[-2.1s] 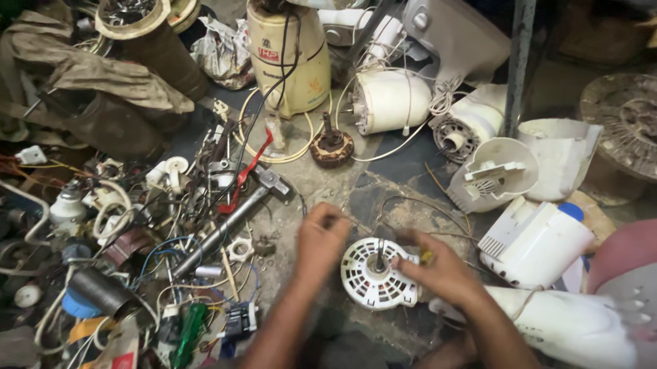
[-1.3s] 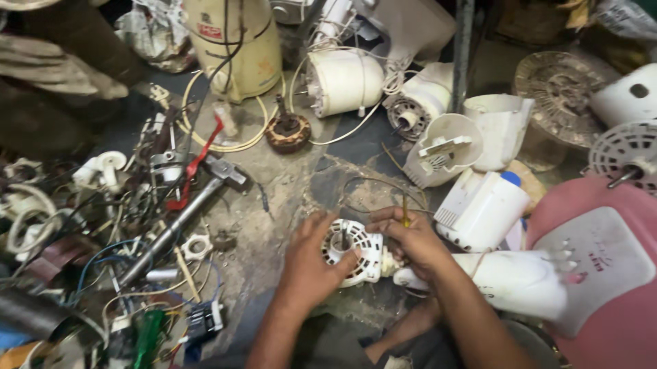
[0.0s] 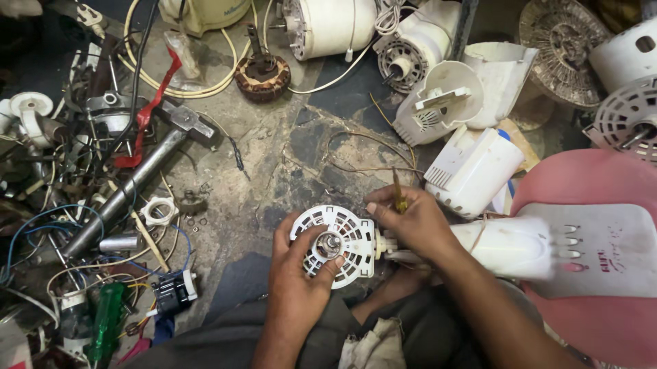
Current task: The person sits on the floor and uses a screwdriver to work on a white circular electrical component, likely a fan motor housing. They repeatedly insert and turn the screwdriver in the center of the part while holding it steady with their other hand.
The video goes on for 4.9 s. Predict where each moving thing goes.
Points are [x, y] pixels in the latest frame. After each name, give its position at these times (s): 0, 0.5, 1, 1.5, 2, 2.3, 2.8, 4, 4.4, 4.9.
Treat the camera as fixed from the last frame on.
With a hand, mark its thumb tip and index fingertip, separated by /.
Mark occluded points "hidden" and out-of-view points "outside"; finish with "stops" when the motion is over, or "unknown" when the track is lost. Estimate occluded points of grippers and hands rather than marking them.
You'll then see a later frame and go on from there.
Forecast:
yellow-handled screwdriver: [399, 197] [398, 195] [407, 196] [377, 239] [366, 243] [366, 243] [366, 242] [399, 225] [380, 232] [364, 238]
right hand: [371, 211]/[370, 205] [373, 206]/[373, 204] [374, 210]/[375, 205] [361, 251]/[361, 240] [357, 255]/[355, 242] [357, 253]/[355, 239] [359, 255]/[356, 240] [409, 235]/[414, 193] [387, 241]/[385, 196] [370, 253]/[360, 210]

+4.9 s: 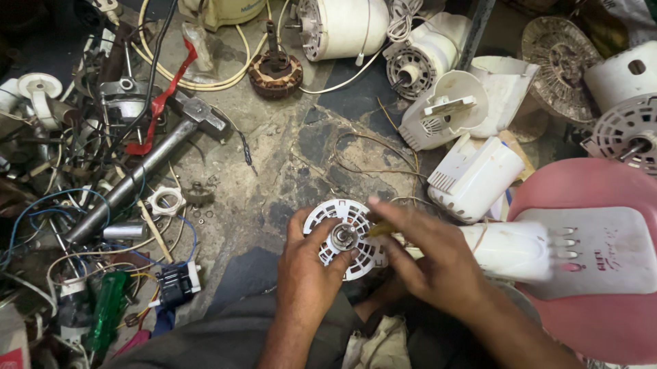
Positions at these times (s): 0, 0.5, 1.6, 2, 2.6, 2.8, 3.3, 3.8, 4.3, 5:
yellow-handled screwdriver: [380, 230] [380, 231] [388, 228] [386, 227] [381, 230] [381, 229] [384, 223] [386, 217] [381, 221] [378, 222]
right hand: [383, 245]/[379, 201] [379, 247]/[371, 206] [387, 240]/[391, 203] [384, 242]/[384, 195] [380, 244]/[379, 199] [383, 241]/[380, 198] [389, 230]/[385, 194] [395, 224]/[393, 186] [390, 228]/[382, 191] [383, 230]/[379, 192]

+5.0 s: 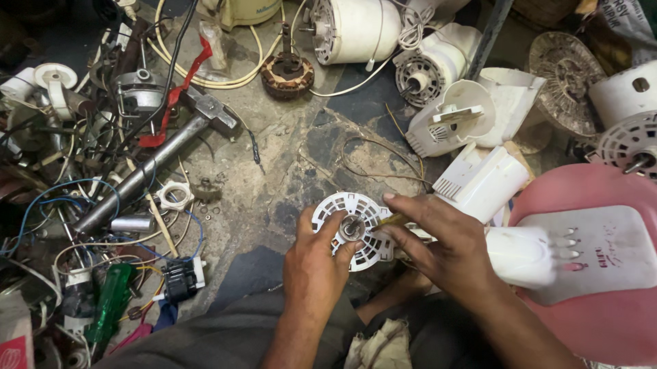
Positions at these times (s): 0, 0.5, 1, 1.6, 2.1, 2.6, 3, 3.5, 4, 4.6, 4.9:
right hand: [394, 230]/[391, 192] [393, 224]/[396, 180] [392, 227]/[391, 186] [398, 227]/[400, 180] [394, 227]/[395, 183] [404, 223]/[406, 177] [401, 224]/[400, 180] [400, 230]/[406, 183] stops

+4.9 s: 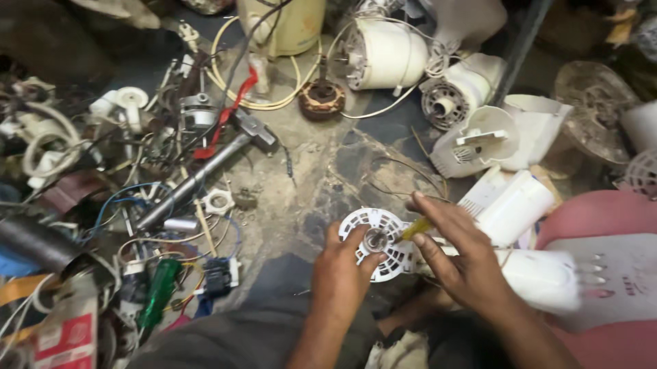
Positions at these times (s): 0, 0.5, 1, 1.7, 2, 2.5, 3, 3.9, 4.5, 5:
white round fan motor housing: [375, 244] [372, 241] [372, 241] [373, 241] [374, 239] [375, 236] [375, 237] [374, 241] [378, 245] [382, 264]
yellow-handled screwdriver: [413, 230] [411, 228] [410, 228] [430, 221] [465, 205] [436, 251] [443, 239] [394, 232] [444, 216] [366, 176]
left hand: [384, 258]/[366, 227] [382, 256]/[362, 225] [382, 257]/[363, 224] [379, 254]/[363, 222] [378, 248]/[358, 222] [380, 247]/[361, 219] [381, 251]/[363, 220] [379, 255]/[367, 223] [384, 260]/[347, 211] [382, 285]/[346, 234]
right hand: [418, 242]/[420, 199] [412, 238]/[412, 195] [410, 243]/[414, 202] [441, 221]/[451, 184] [449, 212]/[452, 185] [406, 236]/[402, 227] [406, 240]/[424, 208] [392, 250]/[396, 230] [424, 227]/[428, 224] [357, 190]/[355, 178]

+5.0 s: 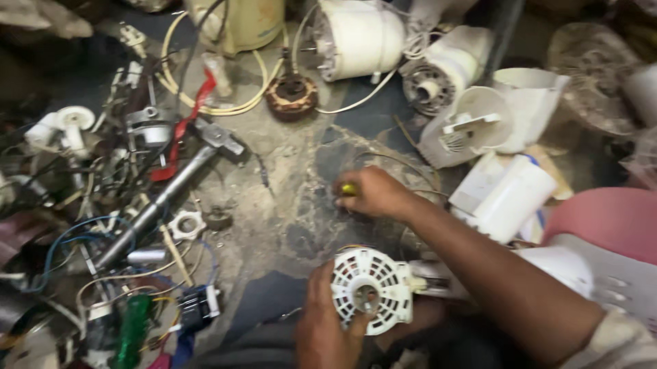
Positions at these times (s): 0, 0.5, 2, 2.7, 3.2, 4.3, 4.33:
white round fan motor housing: [371, 290] [372, 294] [365, 283] [363, 282] stops
yellow-handled screwdriver: [349, 190] [277, 231] [435, 251] [439, 251] [455, 245] [368, 245] [368, 245]
left hand: [372, 313]/[330, 260] [373, 321]/[330, 264] [371, 298]/[323, 255] stops
right hand: [340, 205]/[337, 192] [284, 236]/[278, 231] [430, 256]/[425, 246] [431, 258]/[425, 245] [440, 252]/[433, 235] [359, 269]/[357, 261] [358, 269]/[357, 261]

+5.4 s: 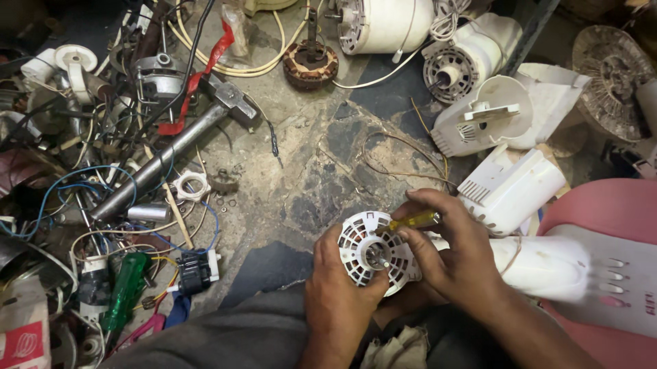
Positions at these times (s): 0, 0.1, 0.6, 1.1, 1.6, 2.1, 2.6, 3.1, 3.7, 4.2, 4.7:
yellow-handled screwdriver: [411, 222] [409, 223] [398, 228] [392, 233] [385, 233] [388, 232] [385, 231] [385, 228] [431, 174] [390, 204] [388, 204]
right hand: [407, 233]/[415, 193] [405, 234]/[414, 192] [400, 239]/[404, 195] [386, 238]/[383, 205] [383, 248]/[380, 205] [390, 248]/[388, 205] [383, 245]/[377, 203] [379, 239]/[380, 206] [419, 188]/[418, 149] [380, 236]/[353, 218] [374, 236]/[349, 208]

